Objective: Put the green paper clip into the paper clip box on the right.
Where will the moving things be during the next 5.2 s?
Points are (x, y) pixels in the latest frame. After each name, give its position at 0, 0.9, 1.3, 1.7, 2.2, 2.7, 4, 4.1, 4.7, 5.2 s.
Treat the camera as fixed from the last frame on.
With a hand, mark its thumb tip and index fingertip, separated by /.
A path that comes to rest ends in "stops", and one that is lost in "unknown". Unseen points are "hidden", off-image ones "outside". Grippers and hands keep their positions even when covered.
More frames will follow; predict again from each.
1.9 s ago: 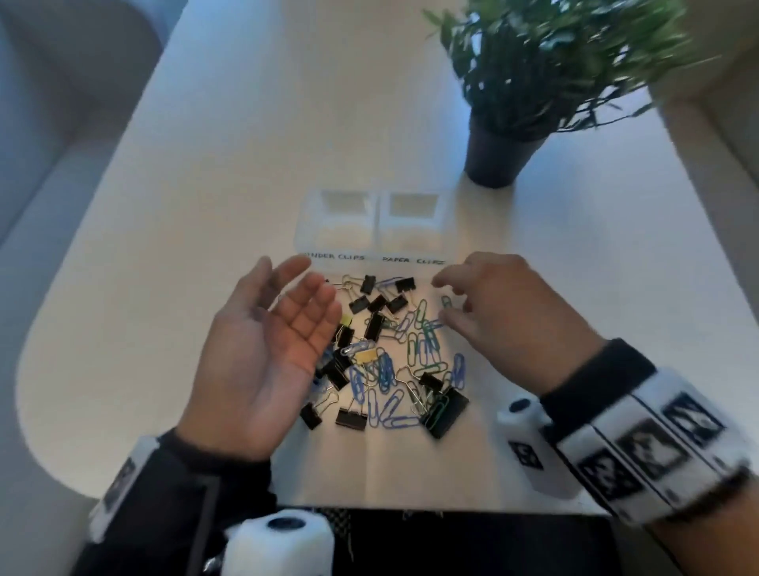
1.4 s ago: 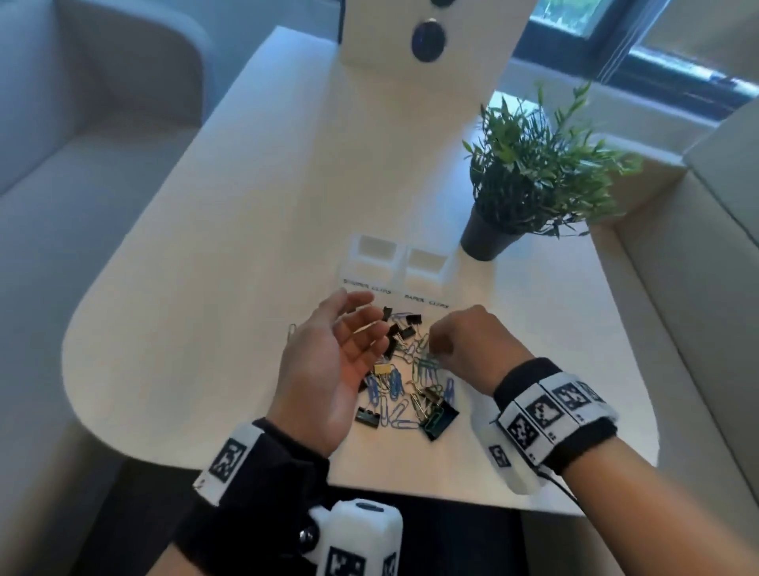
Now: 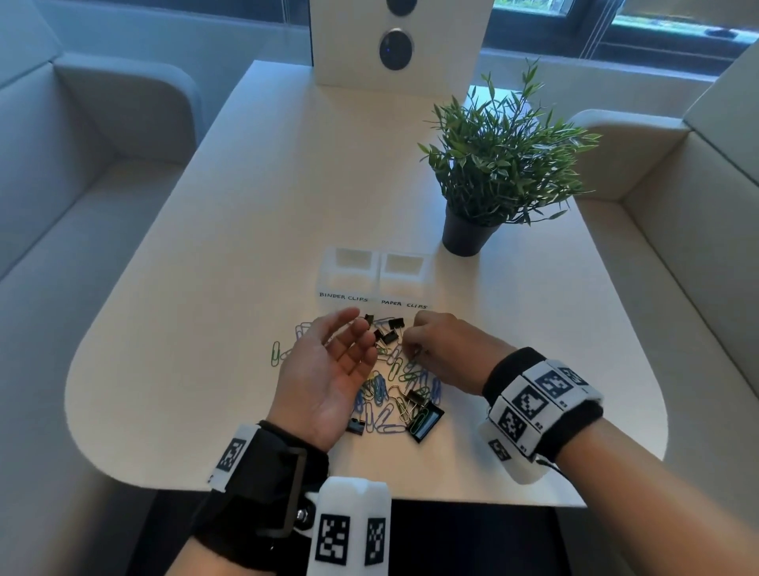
bunch of blue and green paper clips: hidden (347, 371) (336, 364) (342, 367) (334, 364) (340, 355) (357, 348) stops
left hand: (348, 311)/(360, 309) (337, 338)/(370, 333) (324, 329)/(361, 327) (342, 331)/(364, 328) (325, 333)/(348, 325) (330, 321)/(360, 316) (359, 315)/(374, 321) (360, 317)/(376, 320) (353, 316)/(372, 318) (352, 318)/(375, 318)
right hand: (414, 354)/(406, 359) (399, 368)/(385, 346) (411, 370)/(405, 366) (392, 339)/(396, 335) (388, 368)/(381, 349) (400, 351)/(396, 352) (417, 370)/(413, 366) (415, 362)/(412, 363) (415, 353)/(412, 358) (430, 361)/(407, 347)

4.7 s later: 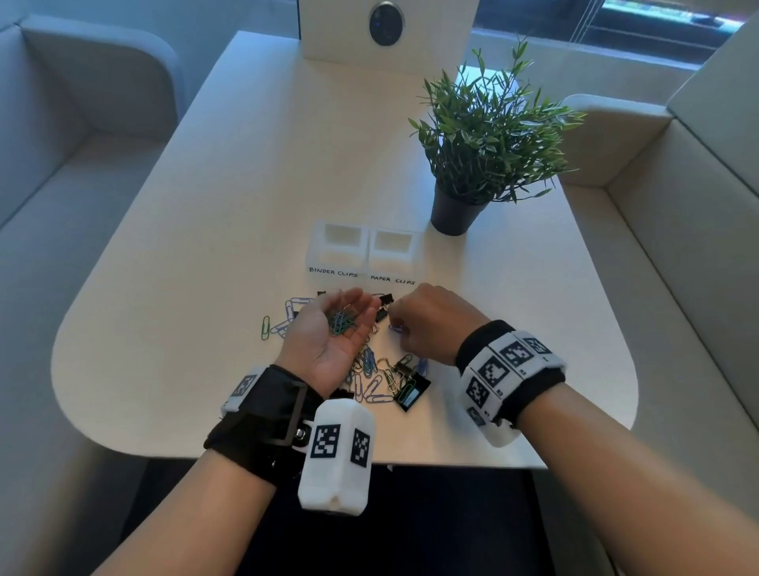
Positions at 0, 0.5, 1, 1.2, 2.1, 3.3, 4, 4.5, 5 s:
bunch of blue and green paper clips: (342, 321) (346, 319) (345, 320) (342, 322) (319, 318) (319, 324) (331, 328) stops
large black binder clip: (412, 392) (412, 392) (412, 392) (412, 392) (412, 392) (412, 392) (412, 392) (422, 358) (424, 344)
small black binder clip: (402, 369) (402, 369) (402, 369) (402, 369) (402, 369) (402, 369) (402, 369) (396, 346) (371, 338)
yellow binder clip: hidden hidden hidden hidden (355, 348) hidden (376, 329) stops
blue paper clip: (422, 366) (422, 366) (411, 354) (409, 338) hidden hidden hidden hidden hidden
left hand: (343, 290)/(362, 292) (342, 292)/(364, 293) (338, 292)/(364, 293) (337, 294)/(361, 295) (306, 288)/(332, 286) (310, 294)/(335, 293) (323, 297)/(345, 297) stops
right hand: (404, 327)/(400, 332) (418, 334)/(396, 320) (413, 348)/(415, 351) (415, 334)/(416, 339) (399, 357)/(401, 357) (387, 333)/(380, 289) (381, 353)/(382, 328) (419, 381)/(384, 312) (428, 359)/(413, 330)

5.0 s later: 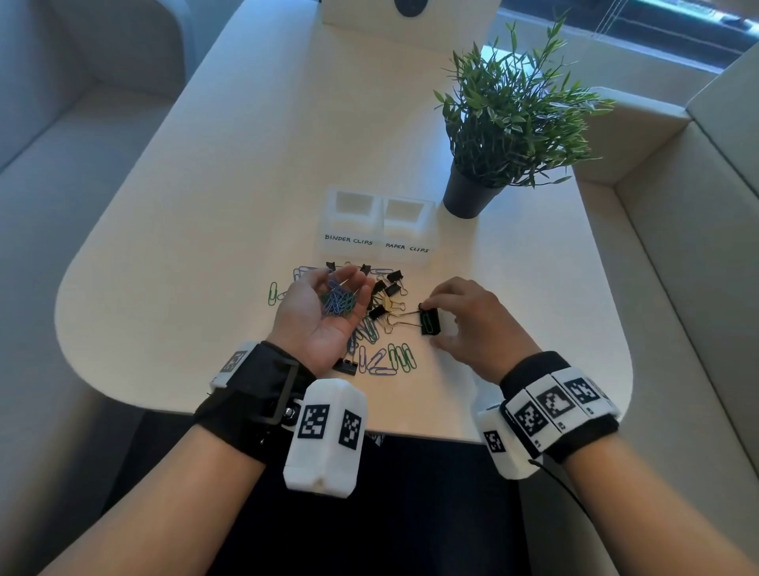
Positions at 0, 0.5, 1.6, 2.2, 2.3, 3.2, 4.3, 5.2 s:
bunch of blue and green paper clips: (338, 299) (350, 302) (358, 302) (358, 301) (358, 300) (351, 304) (343, 304) (312, 286)
large black binder clip: (429, 322) (415, 316) hidden hidden hidden hidden hidden hidden
left hand: (329, 268)/(354, 268) (343, 271)/(367, 271) (351, 269)/(376, 271) (352, 268)/(376, 269) (353, 268)/(377, 268) (343, 272)/(366, 273) (337, 272)/(359, 275) (304, 254)/(328, 252)
right hand: (433, 337)/(420, 307) (420, 333)/(412, 322) (420, 317)/(426, 333) (418, 314)/(416, 326) (417, 315)/(415, 329) (390, 318)/(392, 304) (385, 298)/(381, 299) (390, 300)/(383, 295)

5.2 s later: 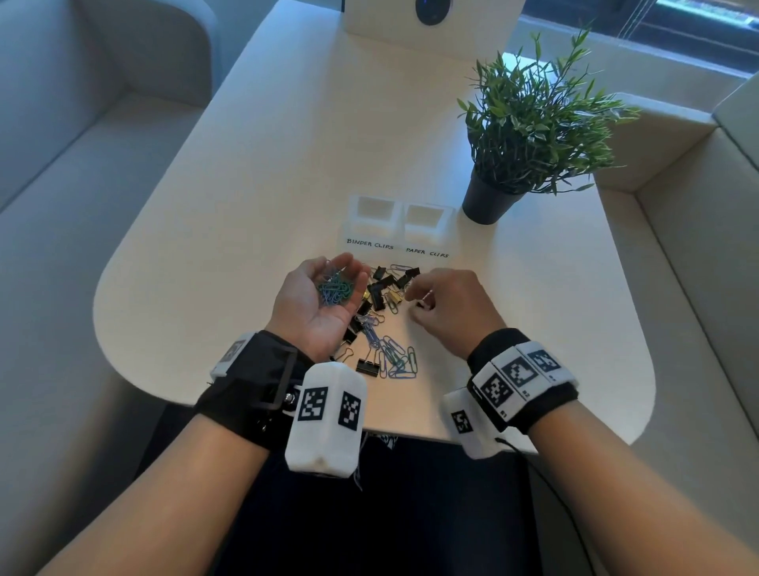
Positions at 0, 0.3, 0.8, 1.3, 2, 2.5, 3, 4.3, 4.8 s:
bunch of blue and green paper clips: (334, 289) (338, 292) (342, 295) (354, 303) (351, 304) (350, 304) (335, 305) (336, 309) (322, 300)
left hand: (328, 257)/(351, 256) (331, 263)/(355, 260) (335, 263)/(358, 261) (350, 272)/(369, 272) (347, 271)/(369, 271) (346, 272)/(365, 272) (331, 276)/(352, 273) (334, 277)/(350, 278) (316, 269)/(338, 266)
right hand: (410, 304)/(403, 299) (380, 347)/(381, 335) (396, 325)/(389, 320) (383, 293)/(386, 275) (402, 360)/(399, 364) (415, 327)/(411, 332) (387, 356)/(390, 327) (354, 297)/(344, 288) (370, 335)/(373, 334)

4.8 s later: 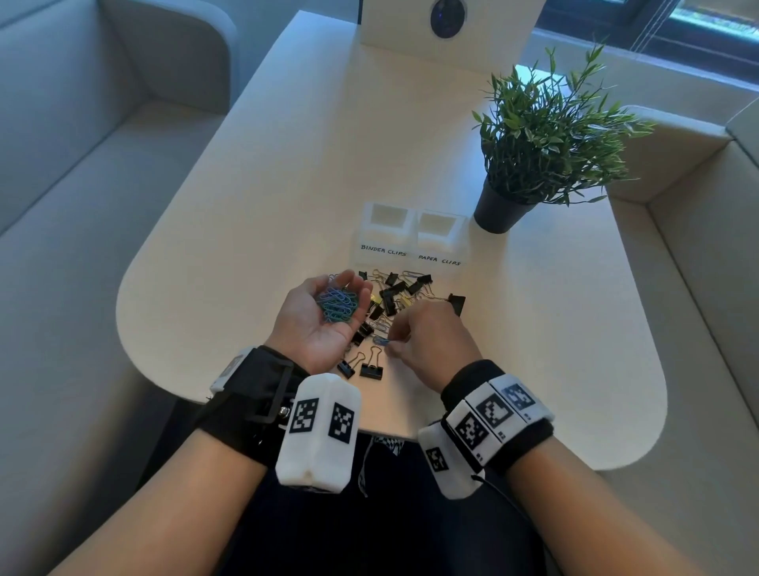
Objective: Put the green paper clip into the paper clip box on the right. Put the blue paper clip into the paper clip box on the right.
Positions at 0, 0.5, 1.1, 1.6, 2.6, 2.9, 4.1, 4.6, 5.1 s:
bunch of blue and green paper clips: (337, 304) (339, 305) (340, 304) (341, 302) (430, 199) (432, 209) (436, 241) stops
left hand: (332, 274)/(353, 271) (333, 276)/(357, 274) (334, 274)/(355, 270) (333, 273)/(354, 272) (425, 187)/(435, 185) (460, 195)/(445, 212) (379, 175)/(387, 178) (267, 236)/(272, 231) (265, 248)/(274, 238)
right hand: (382, 340)/(385, 339) (414, 330)/(419, 333) (387, 333)/(393, 331) (399, 312)/(403, 320) (457, 293)/(463, 306) (460, 295)/(462, 307) (399, 290)/(391, 284) (327, 267)/(340, 277) (340, 269)/(328, 271)

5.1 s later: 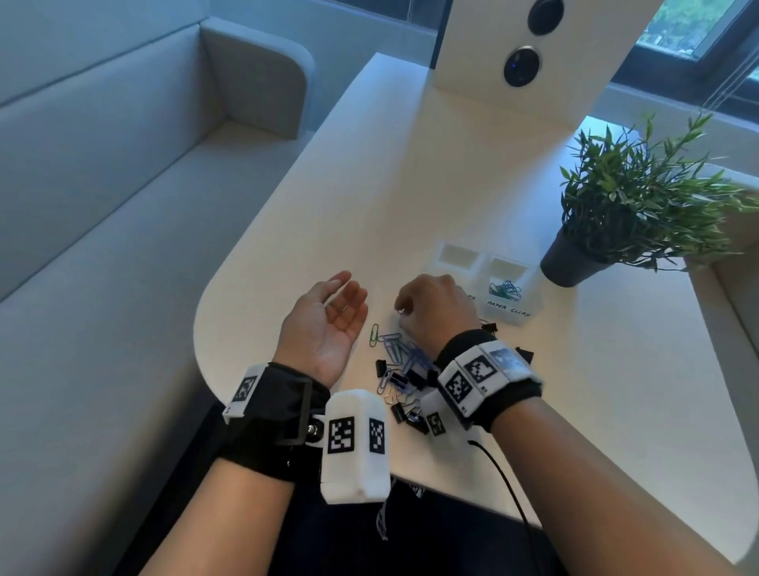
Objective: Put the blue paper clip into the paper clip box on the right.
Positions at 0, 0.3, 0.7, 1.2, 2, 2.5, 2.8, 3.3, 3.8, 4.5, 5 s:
small bunch of blue and green paper clips: hidden hidden (336, 316) (338, 319) (341, 324) (343, 328) (363, 335) (351, 337) (350, 340) (353, 339) (370, 344)
left hand: (344, 283)/(353, 274) (363, 287)/(376, 281) (313, 291)/(342, 284) (318, 289)/(345, 285) (331, 300)/(352, 293) (332, 300)/(354, 294) (356, 301)/(378, 297) (338, 308)/(363, 303) (337, 310)/(362, 306) (344, 310)/(367, 306) (362, 310)/(379, 309)
right hand: (409, 309)/(395, 309) (404, 297)/(402, 286) (385, 331)/(375, 311) (393, 325)/(384, 336) (381, 345)/(381, 327) (402, 326)/(398, 327) (388, 308)/(385, 306) (400, 340)/(396, 343) (416, 345)/(402, 348) (412, 345)/(415, 351) (377, 318)/(371, 318)

